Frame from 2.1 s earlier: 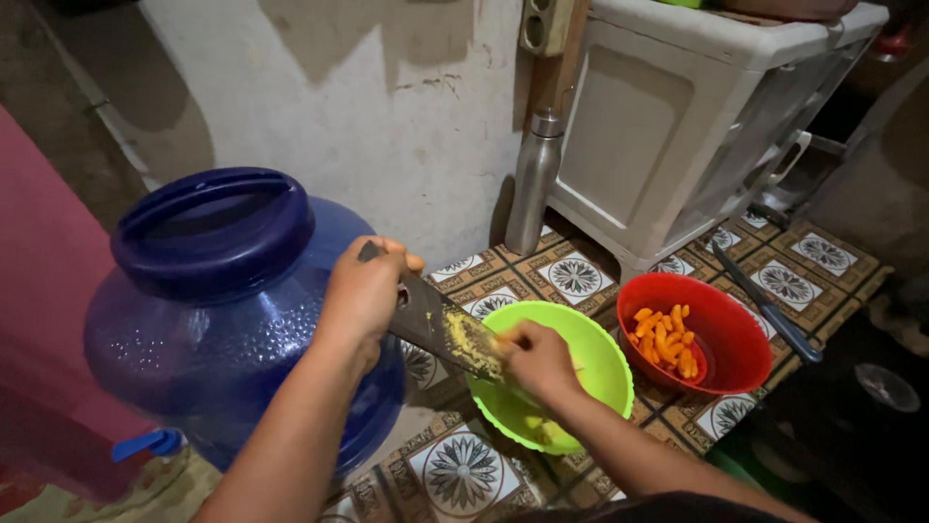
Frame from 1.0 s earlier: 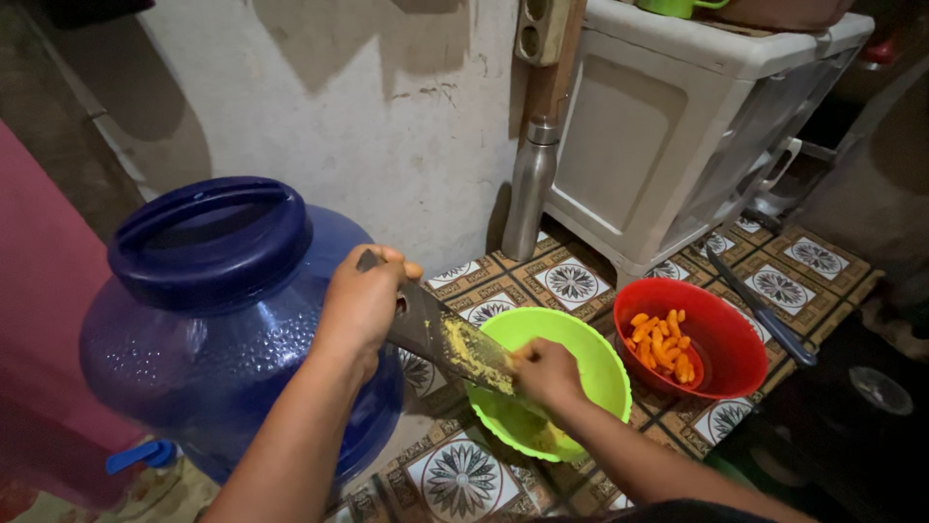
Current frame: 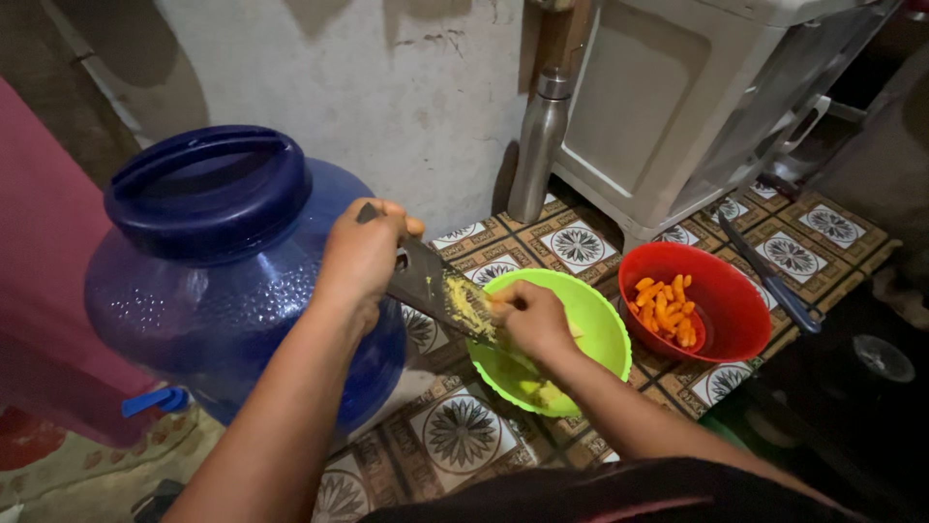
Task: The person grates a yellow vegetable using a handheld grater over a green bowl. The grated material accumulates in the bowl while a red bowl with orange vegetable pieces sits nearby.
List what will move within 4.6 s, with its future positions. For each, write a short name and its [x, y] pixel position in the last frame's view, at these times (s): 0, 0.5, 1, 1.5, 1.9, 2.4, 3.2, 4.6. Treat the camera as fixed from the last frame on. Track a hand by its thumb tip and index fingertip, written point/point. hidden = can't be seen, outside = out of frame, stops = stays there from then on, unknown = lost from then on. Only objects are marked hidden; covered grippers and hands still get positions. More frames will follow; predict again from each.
small yellow piece of ginger: [498, 308] [499, 304] [500, 302] [472, 289] [514, 319] [518, 317] [482, 295] [495, 308]
right hand: [497, 311]/[494, 309] [500, 307]/[495, 306] [504, 304]/[497, 297] [483, 291]/[476, 289] [516, 316]/[510, 312] [510, 313]/[510, 316] [489, 297]/[489, 293] [503, 316]/[493, 308]

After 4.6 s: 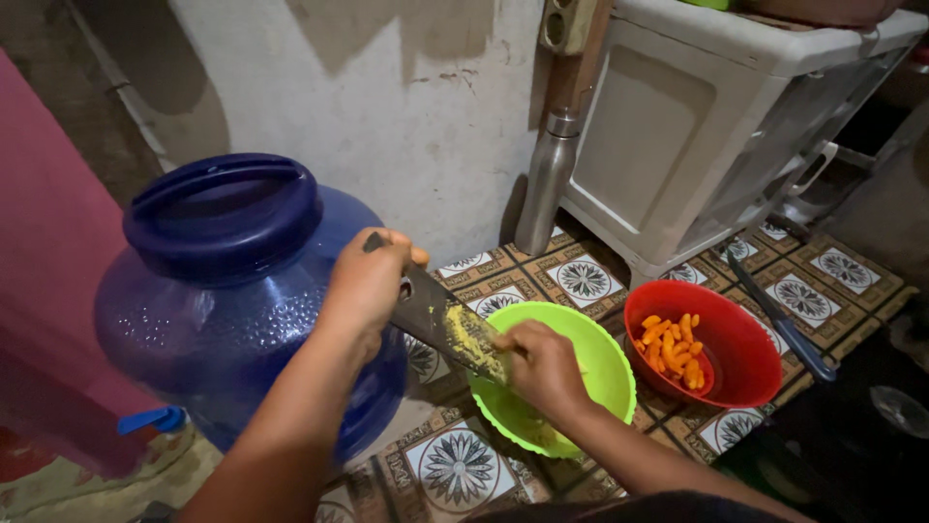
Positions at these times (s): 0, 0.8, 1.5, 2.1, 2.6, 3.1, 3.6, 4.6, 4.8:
small yellow piece of ginger: [499, 343] [469, 319] [509, 355] [519, 361] [515, 359] [522, 363] [519, 363] [505, 351] [486, 334]
right hand: [507, 351]/[498, 343] [490, 333]/[479, 324] [519, 355]/[508, 357] [520, 358]/[513, 358] [516, 355]/[513, 357] [522, 357]/[517, 357] [526, 360]/[516, 358] [512, 353]/[500, 347] [496, 337]/[487, 333]

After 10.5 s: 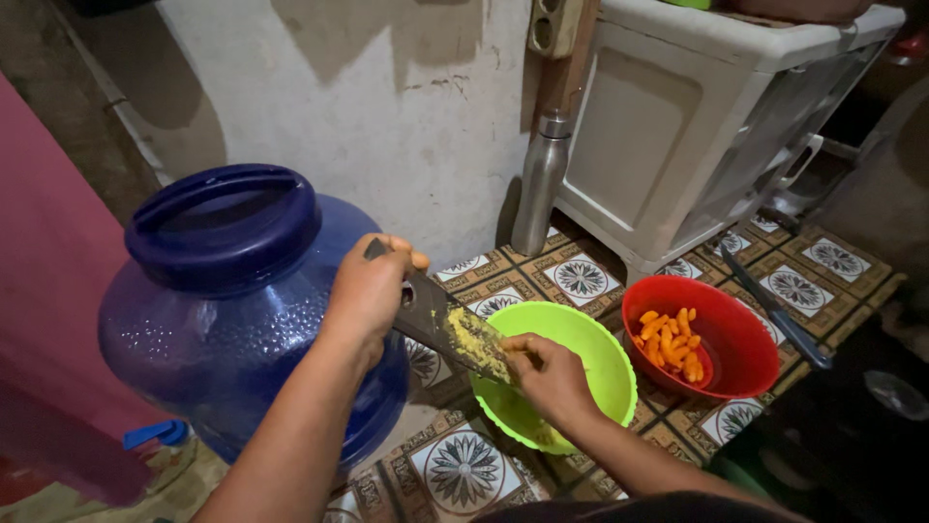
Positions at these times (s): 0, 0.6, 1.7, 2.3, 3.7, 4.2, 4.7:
right hand: [510, 357]/[505, 350] [507, 347]/[505, 346] [515, 353]/[513, 348] [504, 353]/[508, 350] [515, 351]/[503, 344] [493, 372]/[475, 346] [508, 381]/[472, 325]

